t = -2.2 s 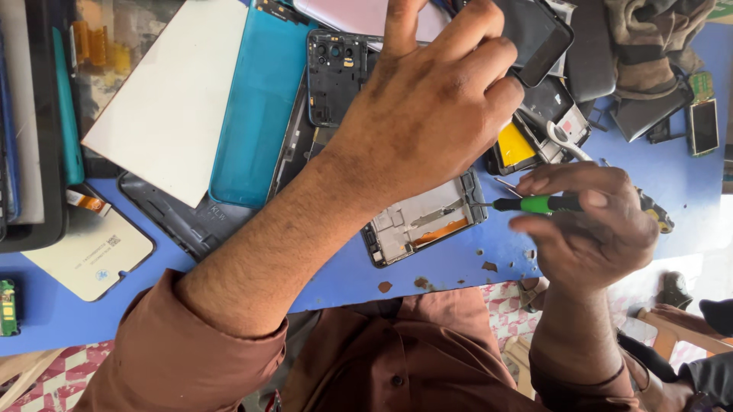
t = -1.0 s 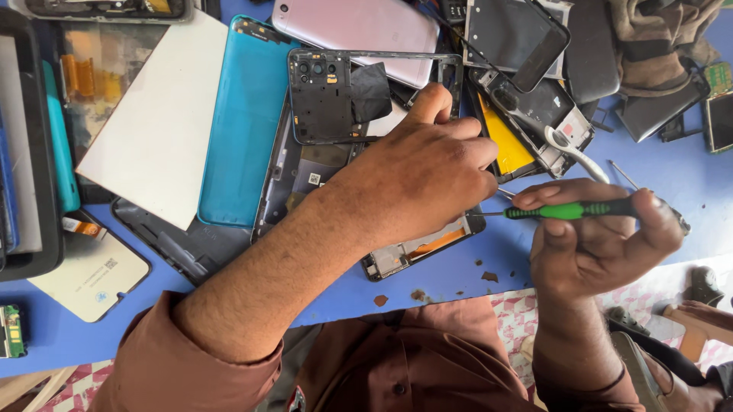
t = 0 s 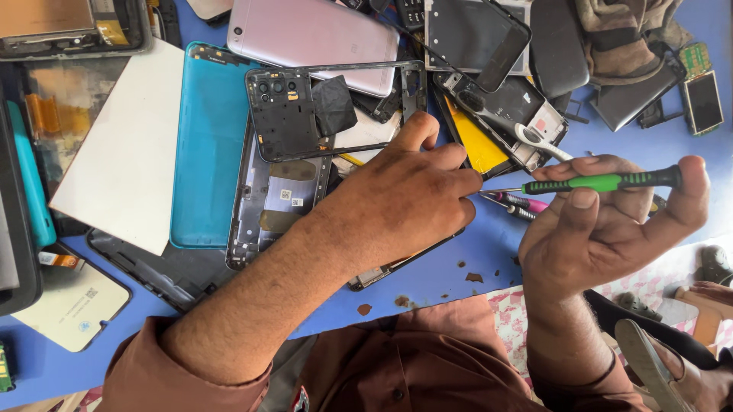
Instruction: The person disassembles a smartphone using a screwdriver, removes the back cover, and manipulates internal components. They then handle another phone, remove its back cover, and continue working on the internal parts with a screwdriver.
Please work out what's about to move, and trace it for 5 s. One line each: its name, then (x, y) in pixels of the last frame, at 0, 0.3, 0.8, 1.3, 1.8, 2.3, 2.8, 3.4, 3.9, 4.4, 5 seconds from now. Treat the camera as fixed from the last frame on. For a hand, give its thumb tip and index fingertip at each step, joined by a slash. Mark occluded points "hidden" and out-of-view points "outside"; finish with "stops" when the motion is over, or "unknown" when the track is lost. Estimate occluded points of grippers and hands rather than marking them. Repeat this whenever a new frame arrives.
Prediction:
green and black screwdriver: (596, 183) (589, 181) (569, 184) (555, 187) (543, 187) (521, 186) (511, 196) (497, 211) (485, 225) (502, 213) (504, 194)
left hand: (446, 220)/(432, 226) (448, 214)/(436, 220) (417, 155)/(405, 166) (419, 153)/(409, 165) (410, 149)/(400, 166) (410, 156)/(396, 179) (415, 153)/(399, 176) (413, 151)/(398, 178) (419, 160)/(404, 179) (424, 156)/(405, 174) (436, 139)/(421, 155)
right hand: (584, 185)/(685, 171) (581, 183)/(677, 167) (560, 186)/(652, 166) (549, 193)/(633, 165) (538, 194)/(626, 168) (520, 190)/(592, 164) (507, 202)/(574, 180) (476, 215)/(559, 202) (462, 236)/(517, 216) (484, 225)/(561, 192) (492, 205)/(563, 168)

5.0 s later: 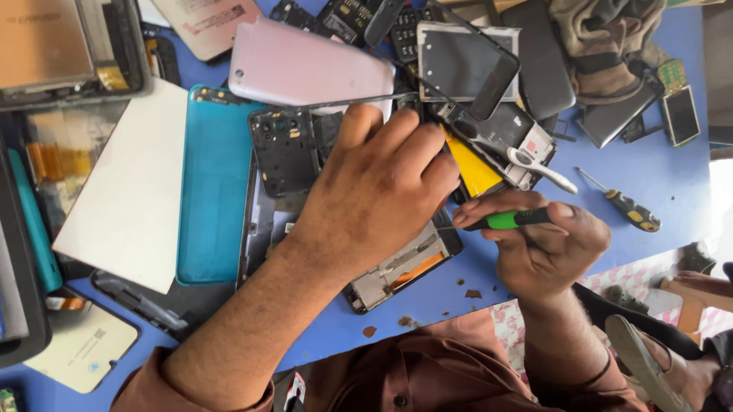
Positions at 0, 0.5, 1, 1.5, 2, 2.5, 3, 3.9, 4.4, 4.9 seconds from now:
green and black screwdriver: (502, 220) (504, 231) (496, 236) (498, 237) (495, 239) (497, 240) (520, 228) (507, 222) stops
left hand: (435, 166)/(421, 182) (450, 190)/(456, 165) (433, 229)/(431, 218) (430, 218)/(430, 218) (421, 224)/(436, 226) (424, 234)/(432, 225) (433, 222)/(432, 226) (436, 212)/(434, 220) stops
right hand: (491, 229)/(558, 196) (487, 244)/(545, 215) (463, 262)/(547, 238) (467, 254)/(554, 237) (483, 245)/(552, 232) (483, 240)/(553, 232) (510, 230)/(592, 211) (498, 228)/(571, 205) stops

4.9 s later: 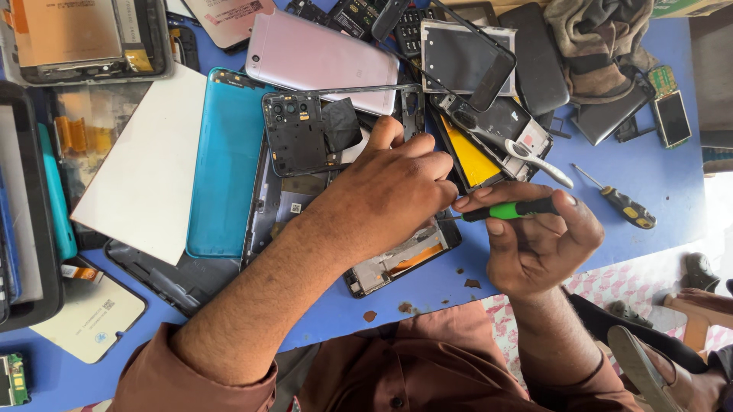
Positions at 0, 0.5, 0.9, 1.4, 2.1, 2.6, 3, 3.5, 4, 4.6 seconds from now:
green and black screwdriver: (504, 211) (502, 216) (509, 213) (540, 205) (577, 198) (576, 202) (549, 248) (545, 237) (535, 245) (521, 255)
left hand: (438, 203)/(437, 212) (441, 205)/(430, 212) (439, 207)/(433, 215) (444, 213)/(437, 221) (426, 181)/(419, 188) (422, 163)/(418, 174) (422, 205)/(412, 201) (422, 217)/(406, 206) (422, 218)/(408, 205) (422, 211)/(407, 206)
right hand: (494, 216)/(564, 192) (488, 227)/(559, 200) (499, 222)/(575, 193) (530, 210)/(614, 192) (571, 201)/(657, 188) (573, 208)/(660, 191) (545, 253)/(621, 233) (545, 243)/(610, 224) (519, 249)/(597, 241) (479, 264)/(566, 253)

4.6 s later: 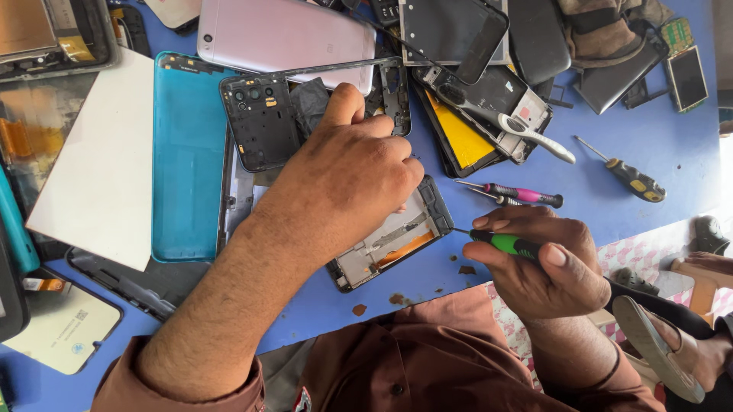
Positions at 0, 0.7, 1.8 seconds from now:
green and black screwdriver: (505, 243) (506, 227) (503, 232)
left hand: (402, 196)/(386, 192) (393, 173)/(383, 191) (400, 201)/(386, 196)
right hand: (464, 251)/(550, 243) (470, 235)/(558, 206) (504, 259)/(546, 228)

